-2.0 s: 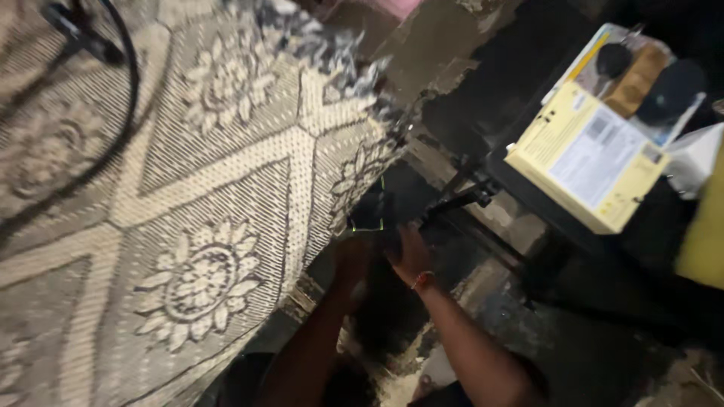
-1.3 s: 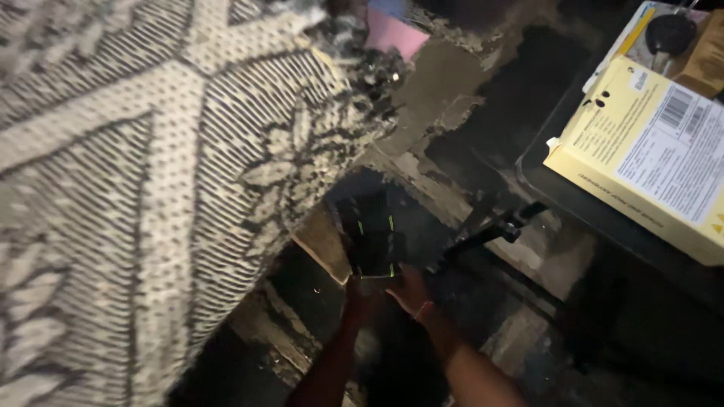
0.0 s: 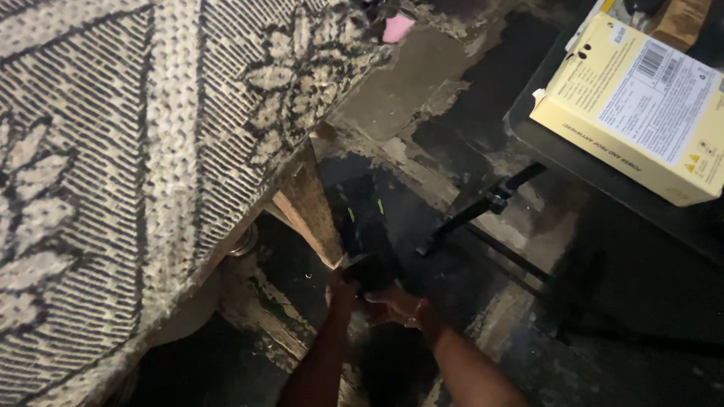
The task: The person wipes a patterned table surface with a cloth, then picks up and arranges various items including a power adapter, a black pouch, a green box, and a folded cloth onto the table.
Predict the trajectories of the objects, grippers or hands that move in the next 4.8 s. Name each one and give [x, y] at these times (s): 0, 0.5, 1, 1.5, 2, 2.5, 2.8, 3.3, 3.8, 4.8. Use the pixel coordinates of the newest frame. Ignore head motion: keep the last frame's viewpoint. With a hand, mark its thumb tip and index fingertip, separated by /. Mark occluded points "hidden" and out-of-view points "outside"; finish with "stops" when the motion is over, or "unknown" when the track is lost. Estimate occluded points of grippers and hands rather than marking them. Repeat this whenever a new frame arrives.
black folded pouch with green marks: [371, 274] [376, 322] [382, 325] [393, 357] hidden hidden hidden hidden hidden hidden
black folded pouch with green marks: [361, 211] [361, 211] [368, 225] [377, 241] [400, 291] outside outside outside outside outside
left hand: [359, 279]/[349, 263] [364, 319]/[362, 307] [382, 340]/[375, 331] [398, 345]/[388, 340] [401, 369]/[394, 362] outside outside unknown
right hand: [370, 293]/[365, 292] [375, 265]/[380, 261] [377, 277]/[388, 245] [388, 273]/[398, 268] [411, 295]/[413, 275] outside outside unknown

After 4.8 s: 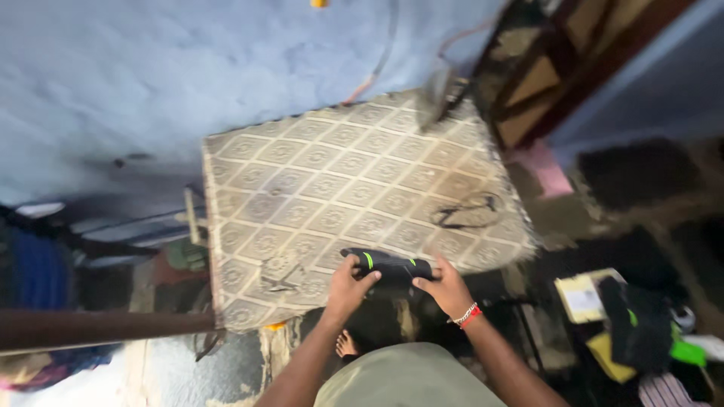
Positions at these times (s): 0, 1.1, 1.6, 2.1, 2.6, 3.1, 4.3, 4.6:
black folded pouch with green marks: [388, 265] [365, 222] [316, 176] [261, 138] [230, 106] [219, 89] [227, 123] [227, 123]
left hand: [380, 275]/[366, 264] [351, 225]/[343, 216] [299, 188]/[298, 175] [236, 141]/[231, 135] [207, 110]/[197, 104] [226, 85]/[203, 69] [379, 199]/[369, 175] [436, 223]/[434, 197]
right hand: [417, 281]/[424, 254] [379, 211]/[379, 190] [333, 167]/[329, 155] [283, 133]/[285, 120] [254, 112]/[253, 106] [248, 106]/[248, 100] [394, 184]/[394, 180] [445, 224]/[448, 219]

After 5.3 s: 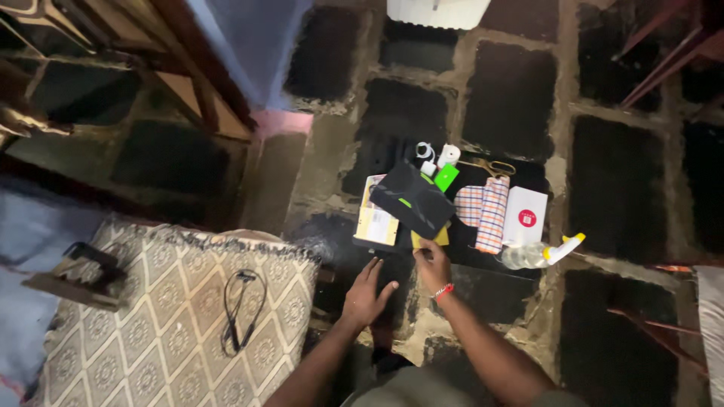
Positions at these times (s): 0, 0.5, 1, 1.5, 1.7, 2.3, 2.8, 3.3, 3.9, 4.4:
black folded pouch with green marks: [412, 200] [413, 195] [408, 192] [280, 261] [214, 312] outside outside outside outside outside
left hand: [395, 285]/[378, 260] [395, 277]/[378, 256] [381, 281]/[364, 259] [302, 281]/[264, 260] [243, 315]/[219, 289] outside outside outside outside outside
right hand: [415, 251]/[419, 242] [415, 232]/[423, 224] [413, 217]/[418, 208] [313, 242]/[306, 227] [255, 306]/[244, 293] outside/[138, 398] outside outside outside outside

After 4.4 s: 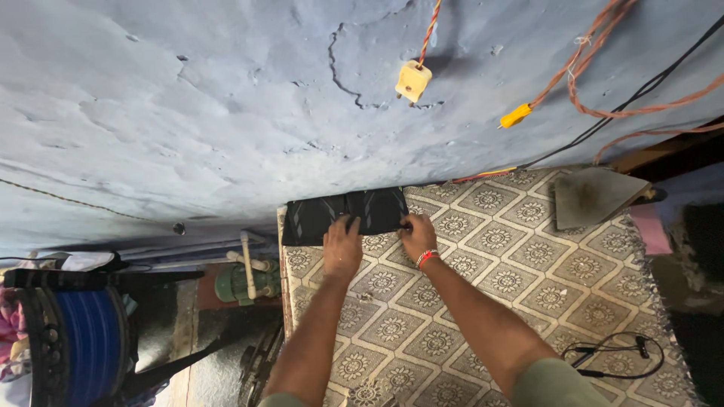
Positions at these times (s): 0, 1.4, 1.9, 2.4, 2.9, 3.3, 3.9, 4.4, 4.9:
black folded pouch with green marks: [377, 210] [399, 262] stops
left hand: [362, 240]/[356, 220] outside/[540, 389] outside outside outside outside outside outside outside
right hand: [402, 230]/[403, 222] outside outside outside outside outside outside outside outside

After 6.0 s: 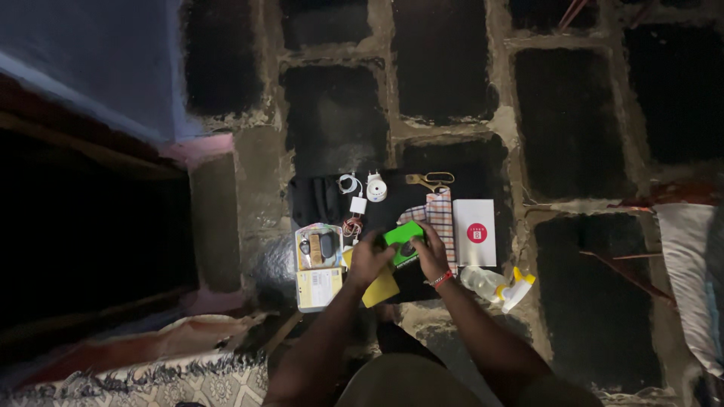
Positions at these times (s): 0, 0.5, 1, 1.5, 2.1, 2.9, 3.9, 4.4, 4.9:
green box: [404, 243] [390, 249] [325, 271] [261, 359] outside outside outside outside outside
left hand: [395, 247]/[384, 231] [377, 250]/[369, 238] [299, 275]/[300, 264] [262, 381]/[230, 371] outside outside outside outside outside
right hand: [412, 238]/[413, 222] [397, 243]/[397, 229] [326, 262]/[322, 246] [257, 338]/[254, 330] outside outside outside outside outside

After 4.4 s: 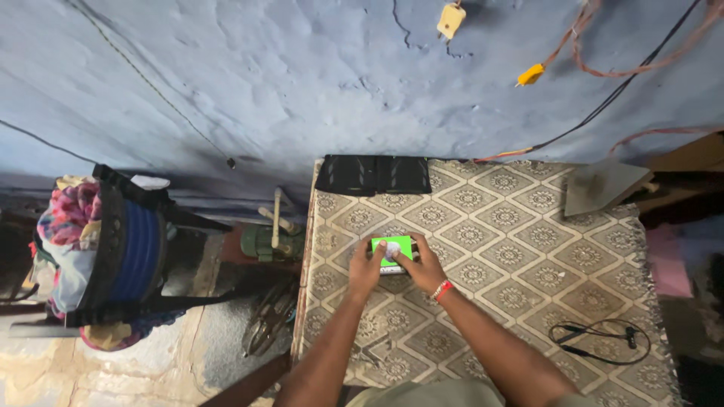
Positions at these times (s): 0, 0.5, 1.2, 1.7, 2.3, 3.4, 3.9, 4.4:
green box: [391, 253] [355, 186] [343, 157] [346, 155] [356, 161] hidden hidden hidden
left hand: [382, 245]/[376, 238] [349, 192]/[338, 183] [346, 179]/[328, 157] [348, 177]/[330, 160] [396, 242]/[383, 214] outside outside outside
right hand: [395, 256]/[404, 235] [365, 197]/[371, 182] [352, 176]/[358, 157] [355, 176]/[364, 157] [400, 238]/[410, 218] outside outside outside

